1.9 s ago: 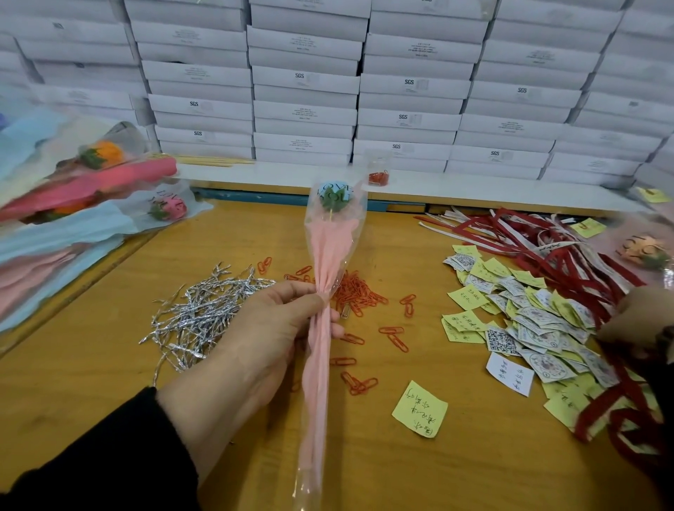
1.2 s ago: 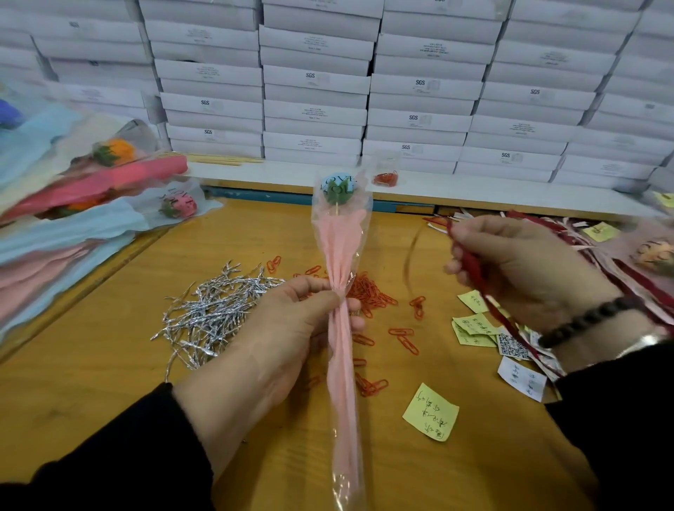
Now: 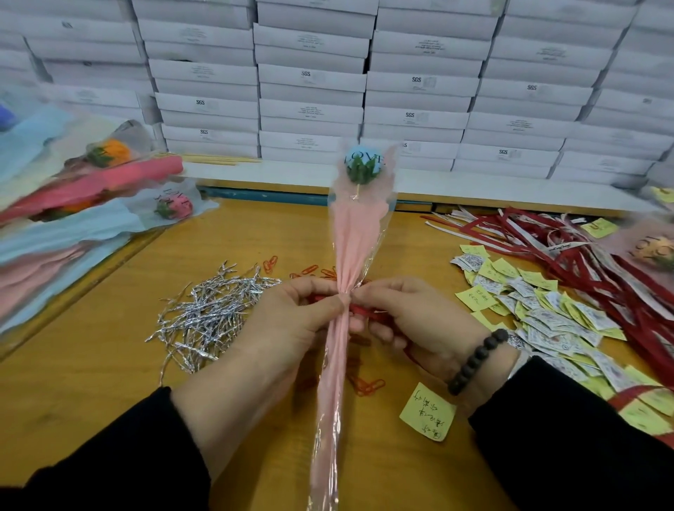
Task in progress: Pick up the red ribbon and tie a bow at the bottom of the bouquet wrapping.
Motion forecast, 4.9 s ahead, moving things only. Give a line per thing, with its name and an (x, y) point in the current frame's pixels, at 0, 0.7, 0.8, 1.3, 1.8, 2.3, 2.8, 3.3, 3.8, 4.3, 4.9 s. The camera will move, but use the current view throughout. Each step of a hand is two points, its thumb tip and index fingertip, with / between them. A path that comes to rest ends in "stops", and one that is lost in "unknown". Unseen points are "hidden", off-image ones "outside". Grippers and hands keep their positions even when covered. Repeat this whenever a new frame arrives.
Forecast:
blue rose bouquet in pink wrapping: (343, 303) (355, 313) (351, 316) (351, 327) (352, 336) (352, 336) (353, 338) (353, 339) (355, 335) (357, 341) (355, 341)
red ribbon: (363, 311) (341, 309) (339, 316) (334, 317) (378, 332) (377, 312) (390, 345) (378, 342) (369, 329) (343, 315) (339, 315)
left hand: (351, 300)/(357, 294) (340, 293)/(348, 283) (341, 296)/(348, 286) (355, 328)/(360, 316) (358, 327)/(362, 316) (358, 325)/(363, 314) (362, 327)/(364, 316) (360, 329)/(363, 317) (361, 333)/(362, 329) (341, 302)/(358, 273) (319, 293)/(337, 272)
right hand: (346, 291)/(341, 313) (341, 304)/(351, 324) (337, 313)/(350, 334) (343, 323)/(344, 339) (415, 301)/(410, 302) (387, 251)/(356, 260) (448, 267)/(452, 262) (410, 294)/(418, 304) (368, 279)/(363, 292) (343, 311)/(343, 320) (343, 307)/(345, 321)

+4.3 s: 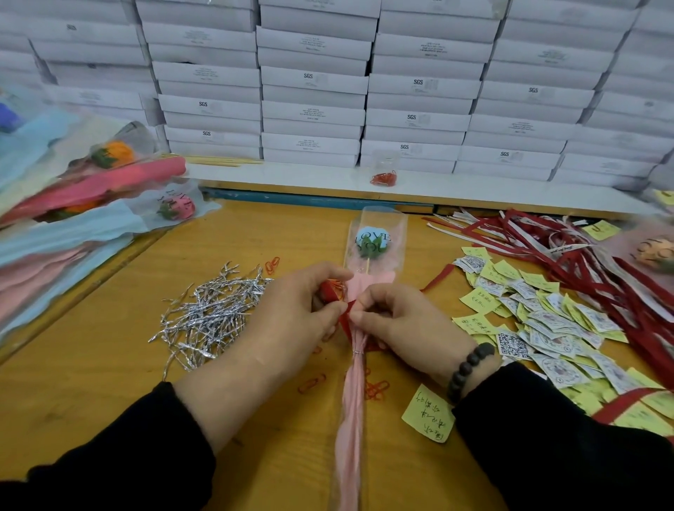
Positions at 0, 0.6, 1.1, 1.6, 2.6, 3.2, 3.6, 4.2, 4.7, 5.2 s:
blue rose bouquet in pink wrapping: (359, 342) (357, 343) (351, 344) (351, 345) (351, 340) (350, 340) (353, 339) (344, 332) (361, 337) (364, 339)
red ribbon: (345, 316) (341, 316) (341, 307) (349, 317) (348, 328) (353, 320) (357, 320) (353, 306) (361, 322) (361, 327)
left hand: (343, 303)/(360, 275) (321, 295)/(339, 274) (340, 309)/(339, 298) (351, 316)/(341, 318) (342, 304)/(337, 317) (341, 305)/(334, 320) (337, 302)/(331, 315) (325, 297)/(316, 311) (329, 309)/(302, 318) (311, 308)/(276, 311)
right hand: (345, 313)/(345, 321) (346, 308)/(347, 323) (330, 317)/(339, 333) (345, 303)/(349, 317) (340, 313)/(349, 338) (352, 342)/(355, 314) (378, 325)/(382, 302) (381, 298)/(396, 296) (410, 339)/(431, 345) (417, 349)/(428, 346)

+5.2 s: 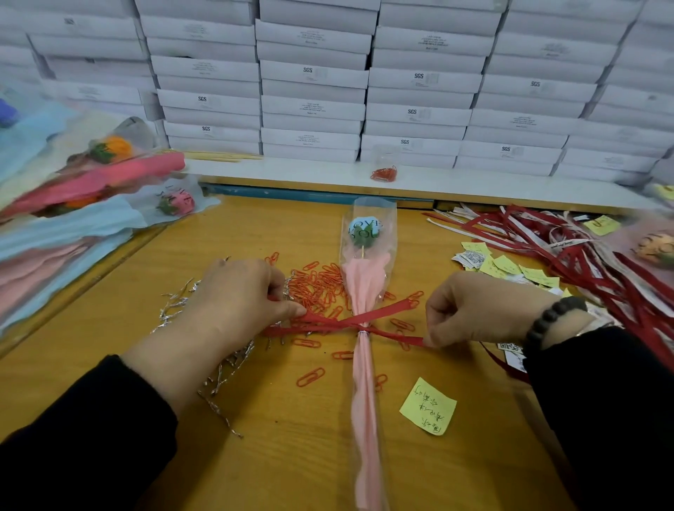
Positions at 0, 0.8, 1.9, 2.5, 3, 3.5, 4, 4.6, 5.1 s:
blue rose bouquet in pink wrapping: (363, 333) (363, 319) (363, 317) (350, 325) (342, 332) (347, 336) (345, 330) (338, 335) (341, 338)
red ribbon: (360, 321) (356, 297) (354, 300) (343, 310) (342, 305) (346, 320) (340, 304) (343, 316) (347, 317)
left hand: (310, 302)/(275, 306) (341, 295)/(341, 302) (319, 265)/(323, 283) (309, 272)/(300, 276) (350, 287)/(333, 329) (364, 318)/(347, 342) (354, 312)/(344, 333) (351, 320)/(347, 337) (352, 324)/(350, 326)
right hand: (415, 343)/(426, 341) (372, 310)/(373, 313) (360, 295)/(376, 309) (348, 321)/(356, 325) (336, 331)/(348, 343) (372, 280)/(357, 301) (352, 302)/(327, 299) (343, 315)/(339, 315) (344, 320)/(342, 319)

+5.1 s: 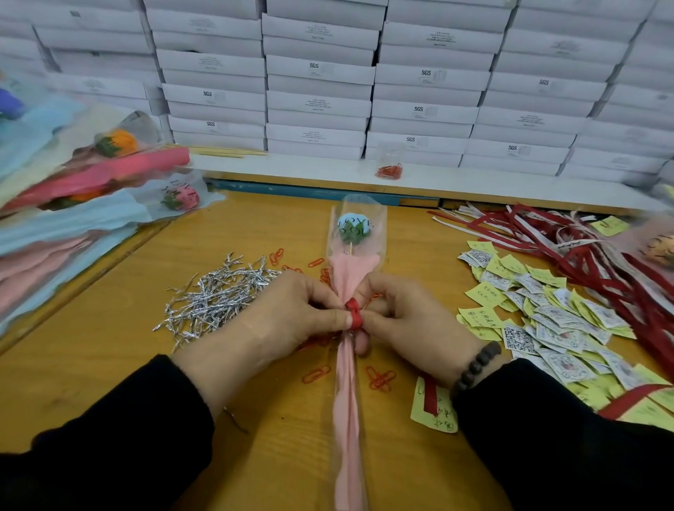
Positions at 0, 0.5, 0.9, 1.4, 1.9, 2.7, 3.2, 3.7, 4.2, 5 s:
blue rose bouquet in pink wrapping: (348, 335) (347, 333) (343, 333) (346, 332) (354, 332) (355, 331) (359, 332) (359, 318) (301, 326) (296, 344)
red ribbon: (354, 314) (355, 307) (354, 307) (353, 313) (355, 315) (356, 317) (355, 318) (359, 290) (302, 310) (263, 364)
left hand: (358, 321)/(356, 323) (359, 312)/(355, 326) (341, 312)/(346, 321) (334, 307)/(335, 314) (332, 310)/(323, 317) (318, 308)/(306, 315) (324, 306)/(317, 317) (317, 257)/(318, 282) (334, 288)/(336, 268) (344, 287)/(343, 289)
right hand: (350, 317)/(349, 316) (357, 307)/(351, 306) (351, 304)/(352, 305) (369, 305)/(372, 310) (388, 319)/(391, 323) (392, 323)/(408, 337) (370, 291)/(390, 303) (343, 313)/(360, 330) (281, 329)/(307, 365) (377, 276)/(387, 275)

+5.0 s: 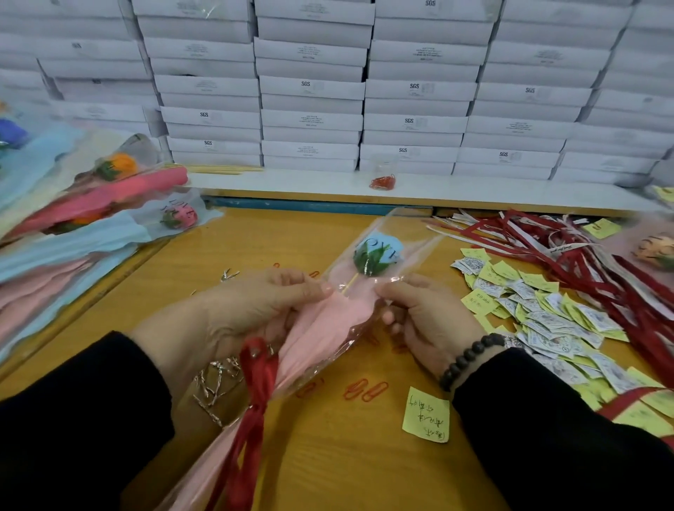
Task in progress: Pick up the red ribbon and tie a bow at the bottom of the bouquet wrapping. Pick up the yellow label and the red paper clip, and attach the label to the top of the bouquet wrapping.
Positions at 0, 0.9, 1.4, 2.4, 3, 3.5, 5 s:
blue rose bouquet in pink wrapping: (290, 358) (252, 398) (268, 409) (286, 410) (286, 411) (286, 412) (292, 419)
red ribbon: (258, 379) hidden hidden (241, 402) (239, 403) (239, 403) (248, 394)
small yellow label: (475, 324) (475, 324) (475, 324) (475, 324) (469, 326) (472, 344) (355, 288)
left hand: (334, 301)/(335, 301) (331, 269)/(323, 288) (324, 290)/(323, 288) (329, 269)/(336, 283) (331, 269)/(339, 285) (330, 268)/(338, 284) (341, 272)/(344, 290)
right hand: (369, 288)/(378, 286) (316, 334)/(323, 338) (357, 305)/(360, 305) (408, 290)/(412, 293) (459, 340)/(454, 315) (457, 325)/(451, 307) (346, 271)/(348, 246)

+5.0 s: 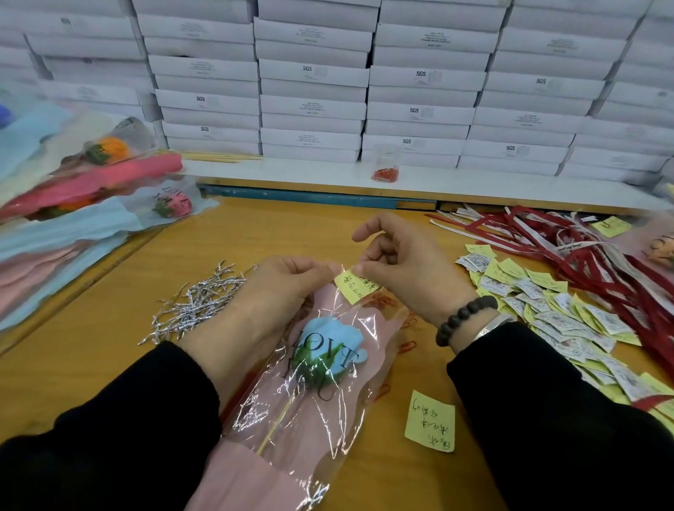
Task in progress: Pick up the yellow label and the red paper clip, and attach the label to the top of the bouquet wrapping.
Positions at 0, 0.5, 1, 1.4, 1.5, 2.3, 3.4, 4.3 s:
small yellow label: (356, 284) (354, 277) (340, 281) (338, 283) (337, 283) (334, 284) stops
left hand: (342, 267)/(345, 286) (337, 272)/(336, 286) (339, 253)/(339, 285) (337, 269)/(339, 282) (338, 270)/(340, 283) (338, 271)/(331, 281) (339, 277)/(333, 285) (343, 278)/(341, 283)
right hand: (347, 265)/(349, 240) (360, 277)/(350, 239) (348, 270)/(357, 269) (342, 276)/(347, 274) (341, 275)/(344, 277) (355, 257)/(355, 266) (408, 266)/(396, 263) (344, 249)/(343, 258)

